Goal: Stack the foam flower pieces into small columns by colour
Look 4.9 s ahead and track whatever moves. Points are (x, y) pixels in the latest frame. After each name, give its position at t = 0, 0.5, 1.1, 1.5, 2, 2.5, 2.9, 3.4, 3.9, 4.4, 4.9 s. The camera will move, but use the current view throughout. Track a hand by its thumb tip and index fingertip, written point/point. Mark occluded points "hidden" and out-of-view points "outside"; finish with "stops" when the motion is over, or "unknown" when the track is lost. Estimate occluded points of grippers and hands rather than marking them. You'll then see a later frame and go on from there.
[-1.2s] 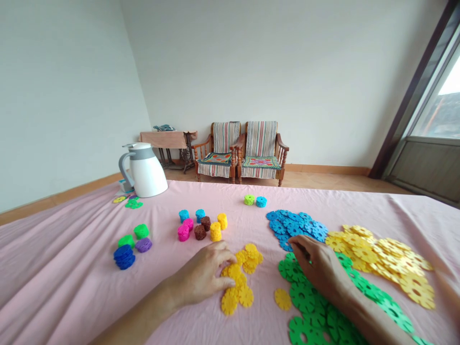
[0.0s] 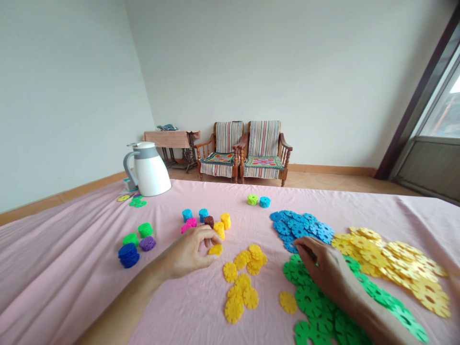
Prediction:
small yellow flower piece: (230, 271) (230, 271) (230, 271) (230, 271) (229, 273) (216, 251) (214, 250) hidden hidden hidden hidden
small yellow flower piece: hidden hidden hidden hidden hidden (231, 276) (231, 276) (231, 275) (212, 245) (213, 250) hidden
left hand: (214, 257)/(222, 248) (212, 255)/(219, 253) (213, 257)/(223, 255) (224, 273)/(233, 261) (228, 285)/(233, 272) (217, 260)/(222, 252) (211, 255)/(217, 250) (232, 288)/(237, 275) (211, 251)/(216, 244) (217, 254)/(221, 247) (241, 270)/(242, 264)

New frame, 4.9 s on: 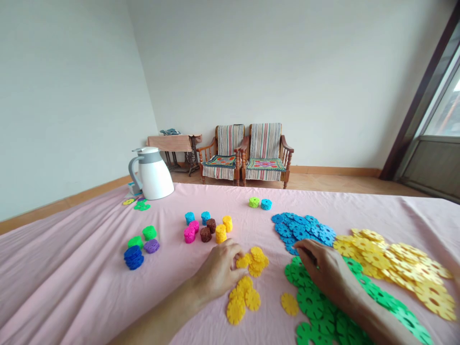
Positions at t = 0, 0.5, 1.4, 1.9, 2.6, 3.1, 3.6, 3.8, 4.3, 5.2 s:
small yellow flower piece: (243, 262) (242, 262) (216, 251) (216, 249) (216, 249) hidden hidden hidden hidden hidden
small yellow flower piece: (235, 310) (235, 310) (235, 310) (236, 305) (233, 281) (230, 277) (215, 250) stops
left hand: (243, 272)/(244, 266) (240, 273)/(243, 263) (217, 255)/(220, 248) (235, 330)/(240, 300) (234, 293)/(246, 276) (226, 282)/(235, 274) (215, 255)/(221, 248) (214, 256)/(221, 247) (211, 262)/(222, 246) (241, 299)/(242, 283)

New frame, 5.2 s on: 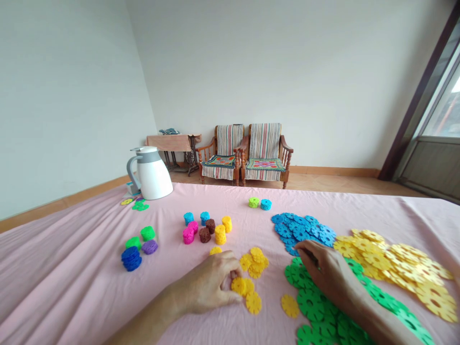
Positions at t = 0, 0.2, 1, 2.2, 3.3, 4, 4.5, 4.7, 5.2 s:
small yellow flower piece: (239, 286) (231, 265) (215, 251) (213, 253) (213, 252) hidden hidden hidden hidden
small yellow flower piece: hidden (247, 286) (247, 286) (247, 286) (247, 286) (217, 251) (213, 240) (212, 247) (214, 251)
small yellow flower piece: hidden hidden hidden hidden hidden (229, 255) (222, 265) stops
left hand: (241, 301)/(242, 284) (230, 275)/(233, 266) (212, 259)/(220, 247) (208, 266)/(203, 264) (246, 303)/(259, 285) (225, 265)/(230, 253) (213, 248)/(215, 241) (210, 252)/(212, 245) (215, 257)/(221, 248)
right hand: (300, 252)/(294, 252) (300, 253)/(295, 253) (299, 251)/(294, 251) (234, 255)/(226, 262) (289, 249)/(280, 249) (293, 253)/(282, 251) stops

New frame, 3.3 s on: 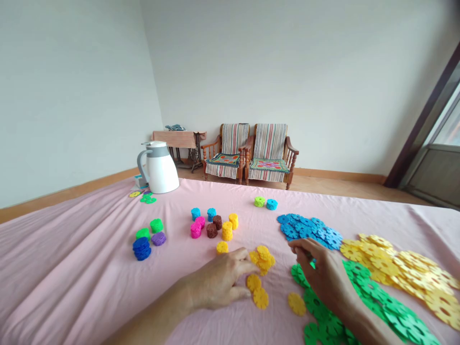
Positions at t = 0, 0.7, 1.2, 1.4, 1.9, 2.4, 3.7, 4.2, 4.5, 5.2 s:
small yellow flower piece: (253, 281) (225, 246) (221, 235) (219, 242) (222, 246) hidden hidden hidden hidden hidden
small yellow flower piece: hidden (237, 250) (230, 259) (230, 259) (230, 259) (231, 259) (222, 246) stops
small yellow flower piece: (261, 298) (261, 298) (261, 298) (261, 298) (261, 298) (261, 298) (261, 298) (261, 298) (259, 298) (257, 310)
left hand: (253, 296)/(267, 280) (234, 259)/(238, 248) (221, 242)/(223, 236) (217, 246)/(220, 240) (223, 252)/(229, 243) (229, 266)/(234, 262) (221, 249)/(224, 241) (266, 325)/(271, 299) (258, 318)/(264, 296) (255, 327)/(259, 304)

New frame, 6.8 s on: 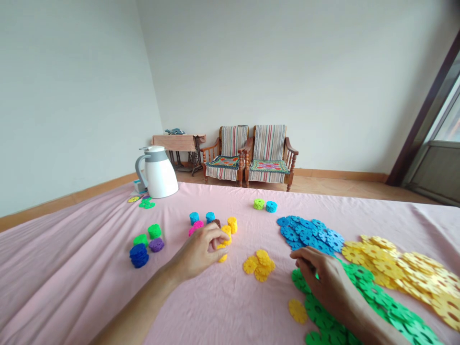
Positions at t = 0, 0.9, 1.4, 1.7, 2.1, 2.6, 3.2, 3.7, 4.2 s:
small yellow flower piece: (250, 265) (249, 272) (219, 243) (220, 249) (220, 249) (220, 249) hidden hidden hidden
small yellow flower piece: hidden hidden (254, 268) (254, 268) (254, 268) (255, 268) (223, 243) (220, 248) hidden
left hand: (228, 252)/(231, 247) (247, 281)/(249, 272) (221, 249)/(220, 241) (220, 256)/(220, 247) (230, 249)/(230, 248) (253, 276)/(260, 267) (221, 251)/(226, 242) (218, 255)/(221, 247) (246, 270)/(253, 269)

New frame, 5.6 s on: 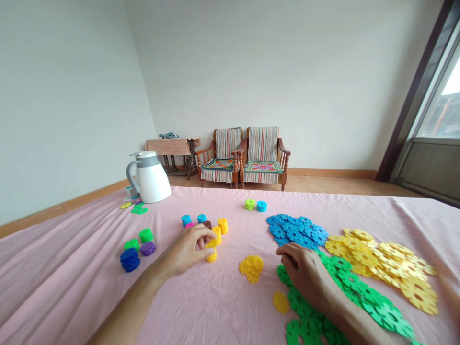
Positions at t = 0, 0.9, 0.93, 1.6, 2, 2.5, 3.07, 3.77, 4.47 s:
small yellow flower piece: (244, 267) (244, 267) (244, 267) (217, 241) (209, 247) hidden hidden (210, 248) (210, 252)
left hand: (215, 249)/(218, 243) (236, 266)/(242, 257) (239, 270)/(246, 258) (218, 248)/(224, 239) (207, 251)/(211, 245) (222, 252)/(226, 248) (237, 255)/(248, 251) unknown

